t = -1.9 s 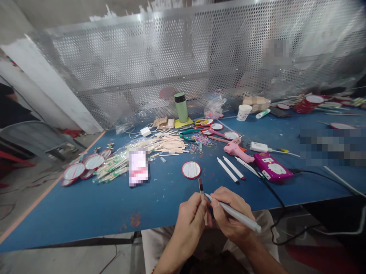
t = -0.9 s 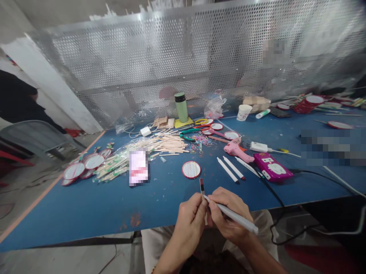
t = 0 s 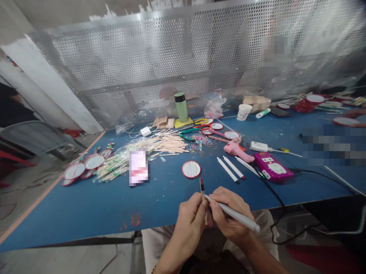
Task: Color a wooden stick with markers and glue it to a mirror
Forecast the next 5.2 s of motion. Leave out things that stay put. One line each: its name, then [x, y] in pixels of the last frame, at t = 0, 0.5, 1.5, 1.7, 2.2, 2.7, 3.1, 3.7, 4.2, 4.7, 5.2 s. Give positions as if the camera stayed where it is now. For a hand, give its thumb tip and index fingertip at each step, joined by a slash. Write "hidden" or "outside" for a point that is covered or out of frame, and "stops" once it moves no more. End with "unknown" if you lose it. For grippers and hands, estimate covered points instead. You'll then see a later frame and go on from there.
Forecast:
light grey marker: [232, 212] [232, 212] [233, 212] [231, 212] [229, 200] [226, 201] [226, 202] stops
left hand: [209, 198]/[207, 217] [209, 198]/[207, 216] [209, 197]/[210, 217] [209, 197]/[208, 216] [203, 193]/[205, 204] [203, 192]/[206, 203] [205, 193]/[206, 206] [205, 193]/[206, 206] [206, 194]/[205, 208] [206, 194]/[205, 212] [206, 195]/[205, 212]
right hand: [214, 198]/[208, 202] [214, 198]/[209, 202] [214, 198]/[209, 202] [214, 198]/[209, 202] [212, 190]/[206, 192] [210, 191]/[205, 197] [208, 192]/[204, 198] [210, 192]/[203, 196] [210, 193]/[205, 198] stops

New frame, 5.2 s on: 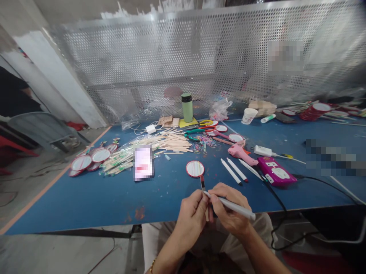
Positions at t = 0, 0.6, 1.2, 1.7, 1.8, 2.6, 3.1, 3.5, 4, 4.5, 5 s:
light grey marker: [230, 204] [233, 207] [232, 207] [231, 207] [232, 207] [234, 208] [232, 208] [234, 208] [234, 211] [232, 210] [231, 208]

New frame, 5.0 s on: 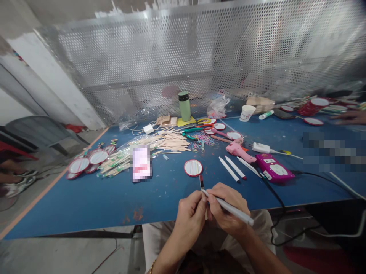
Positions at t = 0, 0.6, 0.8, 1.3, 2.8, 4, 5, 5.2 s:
left hand: [207, 195]/[207, 211] [208, 195]/[208, 211] [207, 195]/[208, 211] [208, 195]/[209, 211] [207, 197]/[210, 212] [212, 191]/[210, 203] [210, 194]/[206, 206] [211, 193]/[206, 206]

